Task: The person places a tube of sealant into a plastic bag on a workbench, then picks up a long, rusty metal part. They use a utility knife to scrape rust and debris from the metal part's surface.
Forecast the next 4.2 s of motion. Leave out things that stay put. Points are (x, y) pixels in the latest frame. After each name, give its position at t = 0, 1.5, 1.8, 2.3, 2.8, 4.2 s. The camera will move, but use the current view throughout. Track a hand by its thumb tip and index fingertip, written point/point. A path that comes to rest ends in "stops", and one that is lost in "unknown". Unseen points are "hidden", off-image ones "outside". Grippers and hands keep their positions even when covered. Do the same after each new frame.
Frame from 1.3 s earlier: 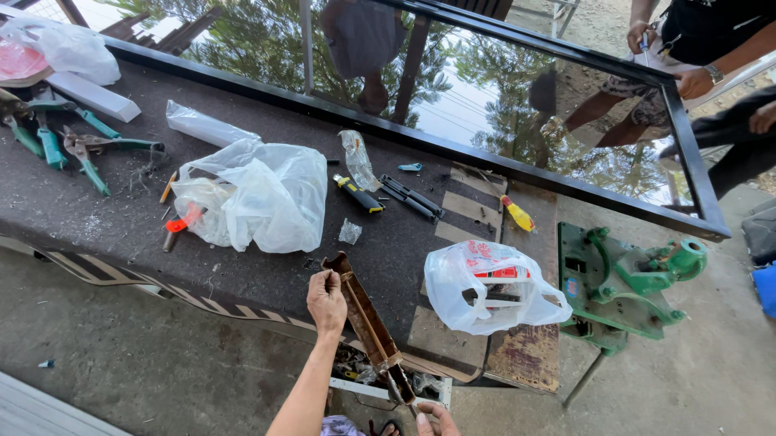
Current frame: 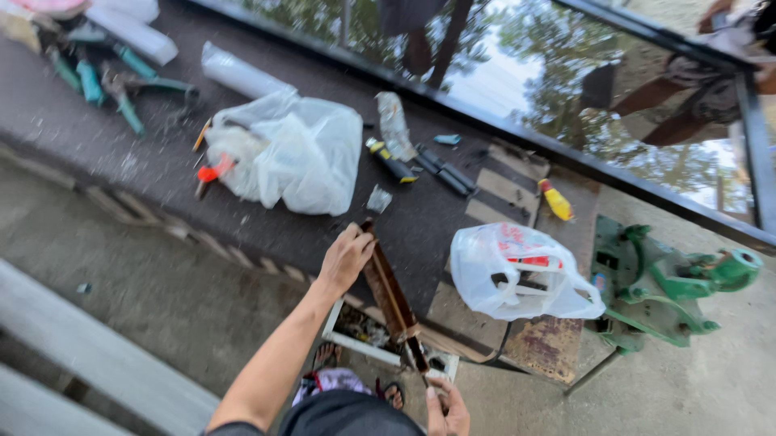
rusty metal caulking gun: (394, 305) (395, 309) (393, 311) (389, 309) (395, 305) (411, 318)
left hand: (374, 244)/(373, 237) (368, 258)/(371, 248) (364, 258)/(367, 249) (361, 253)/(360, 245) (365, 246)/(358, 245) (353, 247)/(352, 249)
right hand: (431, 382)/(433, 373) (445, 405)/(442, 395) (455, 394)/(449, 389) (436, 385)/(438, 379) (446, 375)/(443, 368) (463, 392)/(477, 379)

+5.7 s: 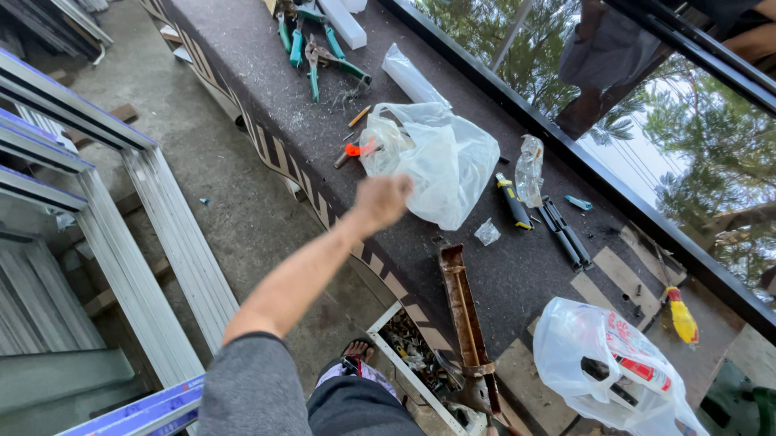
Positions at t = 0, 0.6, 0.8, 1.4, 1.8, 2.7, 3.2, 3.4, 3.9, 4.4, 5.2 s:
rusty metal caulking gun: (469, 333) (465, 323) (464, 327) (463, 318) (476, 300) (493, 313) (495, 318) (506, 320) (479, 317) (482, 328) (482, 333)
left hand: (410, 179)/(410, 186) (395, 182)/(393, 190) (439, 278)/(437, 277) (477, 311)/(472, 309) (495, 302)/(488, 294) (497, 333)/(499, 303) (494, 340)/(495, 319) (501, 348)/(507, 321) (488, 339)/(487, 317) (484, 346)/(484, 315) (481, 353)/(485, 319)
right hand: (493, 404)/(523, 412) (493, 392)/(519, 398) (494, 401)/(521, 407) (475, 425)/(498, 426) (468, 400)/(462, 380) (532, 337)/(550, 322) (528, 323)/(536, 323) (548, 341)/(551, 341) (614, 398)/(587, 393) (504, 361)/(541, 342) (543, 367)/(543, 345)

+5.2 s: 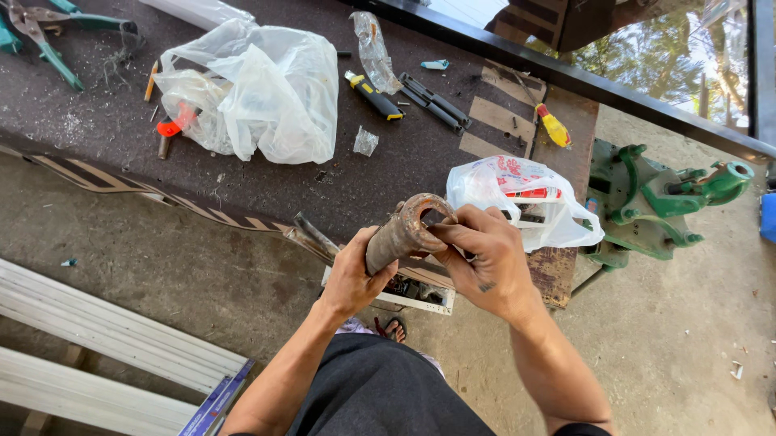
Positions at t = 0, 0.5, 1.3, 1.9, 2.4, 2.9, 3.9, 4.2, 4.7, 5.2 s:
rusty metal caulking gun: (384, 247) (389, 246) (385, 249) (381, 248) (344, 228) (362, 239) (373, 246) (377, 251) (361, 244) (353, 240)
left hand: (397, 261)/(385, 230) (382, 268)/(375, 233) (388, 265)/(380, 236) (390, 265)/(374, 235) (361, 244)/(341, 218) (378, 256)/(359, 225) (393, 264)/(379, 240) (389, 268)/(370, 234) (376, 263)/(360, 233) (372, 261)/(365, 232)
right hand: (444, 248)/(433, 231) (438, 234)/(434, 225) (419, 244)/(424, 235) (416, 242)/(422, 233) (423, 278)/(428, 276) (397, 235)/(403, 225) (461, 229)/(447, 232) (409, 244)/(405, 229) (442, 227)/(442, 240) (416, 277)/(415, 260)

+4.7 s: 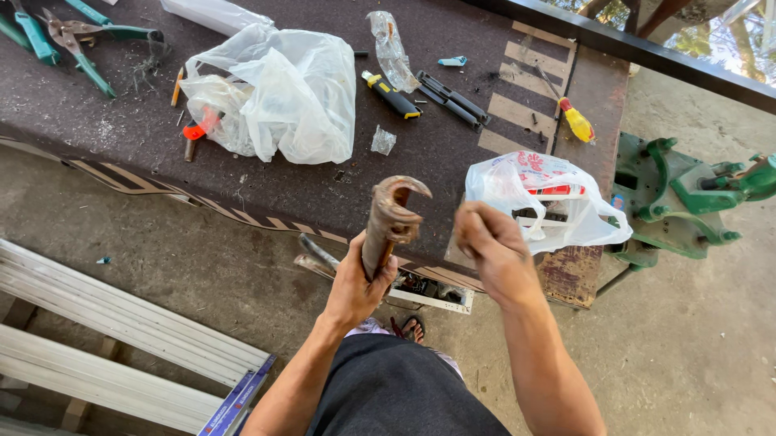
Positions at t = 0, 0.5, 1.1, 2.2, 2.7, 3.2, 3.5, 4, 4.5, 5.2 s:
rusty metal caulking gun: (378, 242) (371, 239) (339, 209) (328, 221) (332, 209) (339, 205) (335, 201) (322, 209) (316, 225) (373, 197)
left hand: (394, 261)/(377, 231) (389, 259)/(383, 230) (332, 184)/(345, 188) (317, 201)/(315, 194) (340, 203)/(333, 196) (348, 200)/(340, 192) (340, 194)/(332, 184) (332, 198)/(314, 183) (344, 225)/(308, 207) (388, 172)/(355, 157)
right hand: (460, 225)/(460, 238) (434, 275)/(432, 258) (448, 359)/(449, 315) (449, 303)/(435, 318) (409, 248)/(400, 239) (418, 247)/(411, 244) (408, 265)/(407, 264) (455, 263)/(457, 251) (404, 254)/(402, 249) (414, 256)/(412, 233)

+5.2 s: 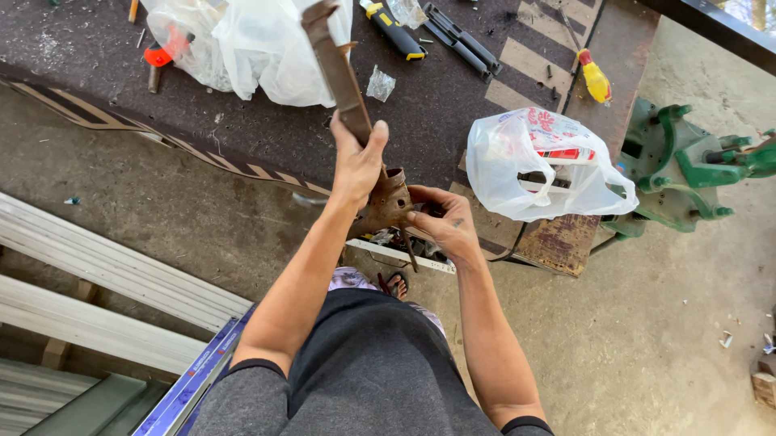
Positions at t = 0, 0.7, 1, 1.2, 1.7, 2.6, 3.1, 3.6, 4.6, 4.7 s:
rusty metal caulking gun: (366, 145) (409, 149) (416, 149) (424, 142) (435, 141) (413, 159) (417, 163) (419, 165) (425, 156) (424, 157)
black and yellow utility knife: (394, 31) (394, 31) (402, 27) outside (484, 192) (445, 269) (451, 267) (454, 266) (457, 255) (457, 246)
left hand: (385, 117)/(349, 98) (392, 223)/(394, 152) (398, 228)/(402, 161) (408, 225)/(411, 158) (417, 215)/(423, 149) (410, 237)/(404, 170) (404, 240)/(405, 171) (399, 243)/(404, 173) (406, 234)/(412, 163) (408, 235)/(413, 164)
right hand: (407, 213)/(406, 188) (427, 120)/(426, 116) (386, 43)/(406, 4) outside (488, 207)/(492, 181) (441, 281)/(445, 245) (446, 269)/(443, 233) (442, 263)/(446, 230) (446, 250)/(446, 213) (448, 247)/(447, 211)

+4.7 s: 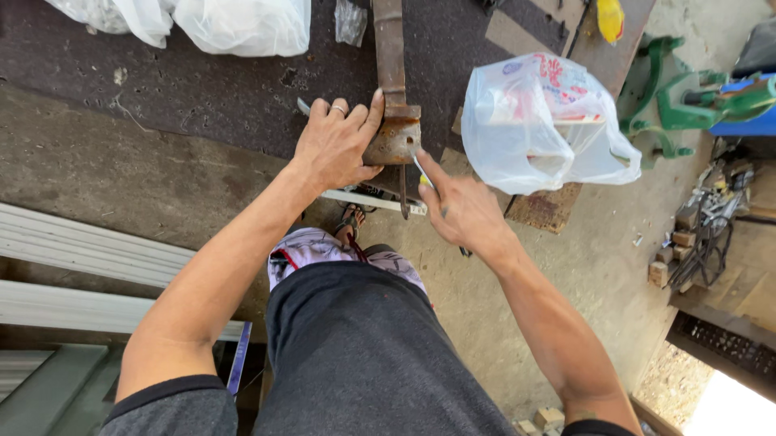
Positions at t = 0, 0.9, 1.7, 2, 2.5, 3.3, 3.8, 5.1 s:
rusty metal caulking gun: (392, 79) (395, 75) (390, 74) (387, 76) (365, 81) (369, 95) (366, 94) (370, 108)
black and yellow utility knife: (436, 194) (431, 195) (432, 188) (437, 185) (419, 191) (416, 204) (415, 192) (413, 198)
left hand: (375, 174)/(378, 88) (379, 173)/(383, 84) (390, 174)/(380, 95) (392, 176)/(382, 103) (394, 183)/(370, 112) (400, 191)/(373, 120) (396, 198)/(373, 124) (388, 213)/(383, 136)
right hand: (424, 191)/(421, 148) (419, 189)/(415, 147) (421, 184)/(421, 144) (427, 181)/(429, 149) (412, 183)/(418, 150) (405, 191)/(415, 156) (409, 181)/(421, 148) (407, 183)/(427, 156)

